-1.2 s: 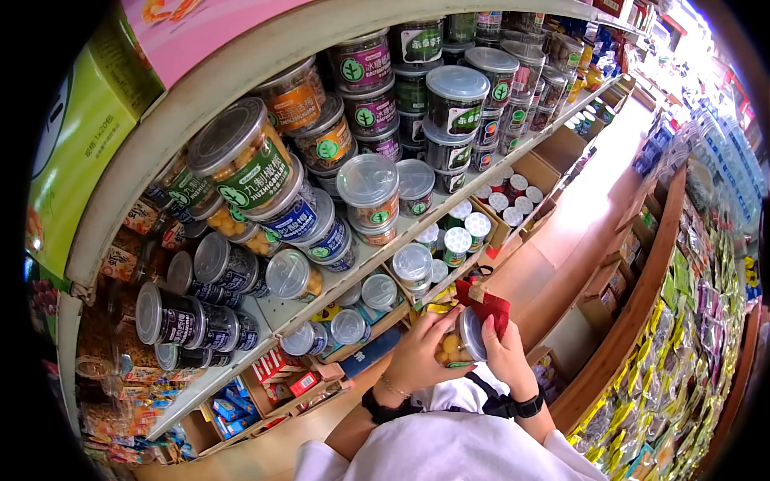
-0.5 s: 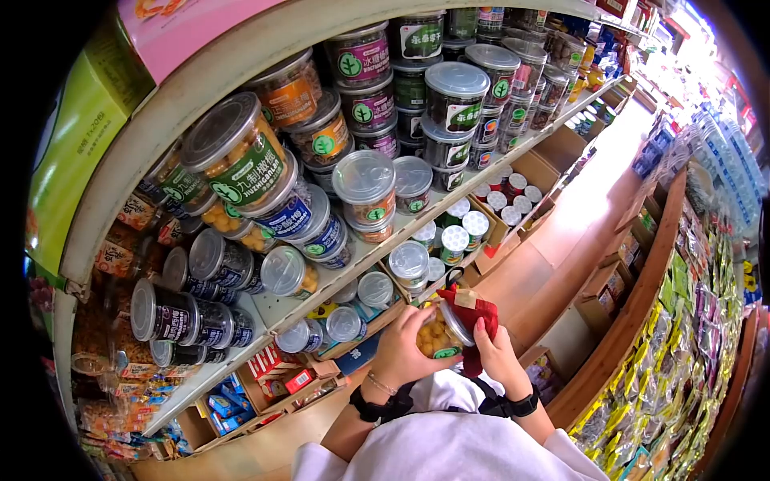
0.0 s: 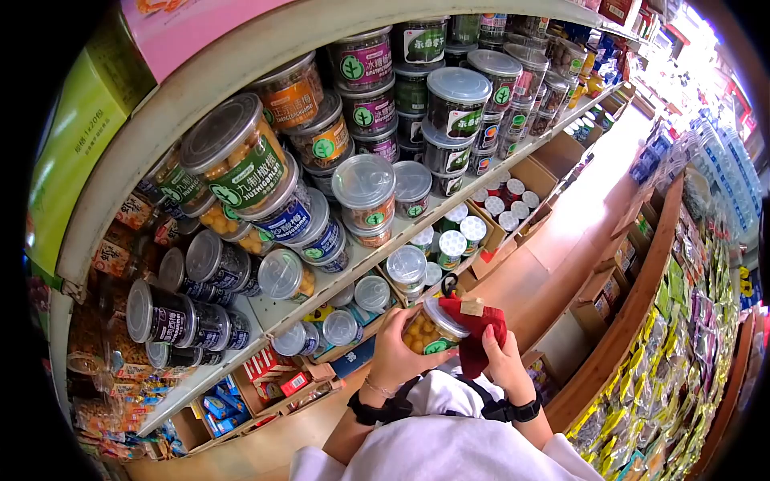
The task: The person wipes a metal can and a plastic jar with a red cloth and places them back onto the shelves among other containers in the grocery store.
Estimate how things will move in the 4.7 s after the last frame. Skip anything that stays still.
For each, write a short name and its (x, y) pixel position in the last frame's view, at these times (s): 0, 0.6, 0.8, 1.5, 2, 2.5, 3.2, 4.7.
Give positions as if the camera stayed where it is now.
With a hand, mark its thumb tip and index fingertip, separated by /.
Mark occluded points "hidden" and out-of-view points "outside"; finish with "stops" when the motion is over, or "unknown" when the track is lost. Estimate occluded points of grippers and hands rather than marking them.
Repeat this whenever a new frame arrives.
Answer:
clear plastic jar of yellow fruit: (433, 329) (431, 333) (435, 335) (434, 314) (468, 329) (439, 311) (455, 305) (453, 327)
red cloth: (479, 329) (476, 335) (478, 331) (473, 333) (477, 357) (476, 338) (486, 334) (483, 356)
left hand: (450, 351)/(426, 310) (451, 354)/(426, 312) (452, 362)/(428, 315) (460, 334)/(414, 297) (473, 356)/(445, 301) (465, 338)/(426, 293) (456, 337)/(428, 282) (464, 346)/(443, 293)
right hand: (484, 323)/(476, 340) (479, 333)/(469, 345) (478, 328)/(469, 340) (494, 324)/(472, 308) (517, 315)/(484, 301) (499, 324)/(474, 307) (516, 314)/(489, 295) (512, 311)/(477, 303)

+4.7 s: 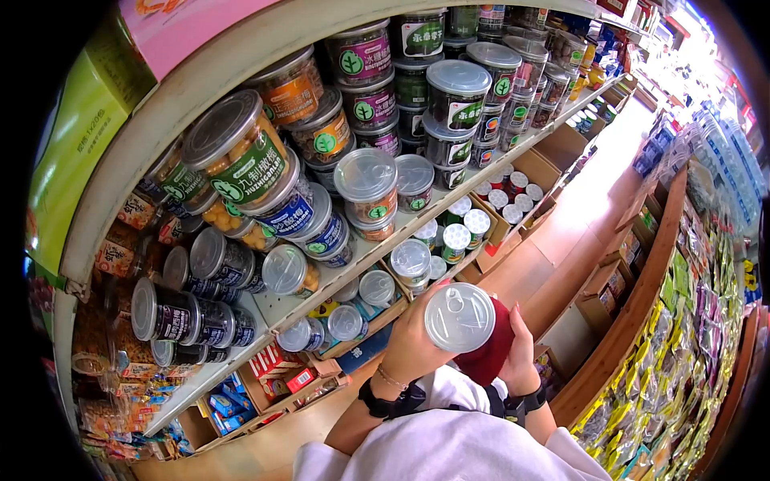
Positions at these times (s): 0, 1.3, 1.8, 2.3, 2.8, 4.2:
clear plastic jar of yellow fruit: (457, 320) (469, 284) (450, 264) (445, 266) hidden hidden
red cloth: (488, 349) (536, 333) (542, 335) (550, 333) (543, 334) (540, 335)
green metal can with white lid: (456, 242) (456, 242) (456, 242) (456, 242) (456, 242) (472, 239)
left hand: (469, 339)/(447, 286) (470, 302)/(470, 259) (450, 260)/(447, 244) (448, 256)/(443, 238) (449, 263)/(445, 240) (482, 256)/(472, 218)
right hand: (517, 303)/(481, 296) (564, 315)/(545, 309) (571, 315)/(553, 309) (579, 317)/(562, 309) (572, 316)/(553, 308) (568, 316)/(549, 310)

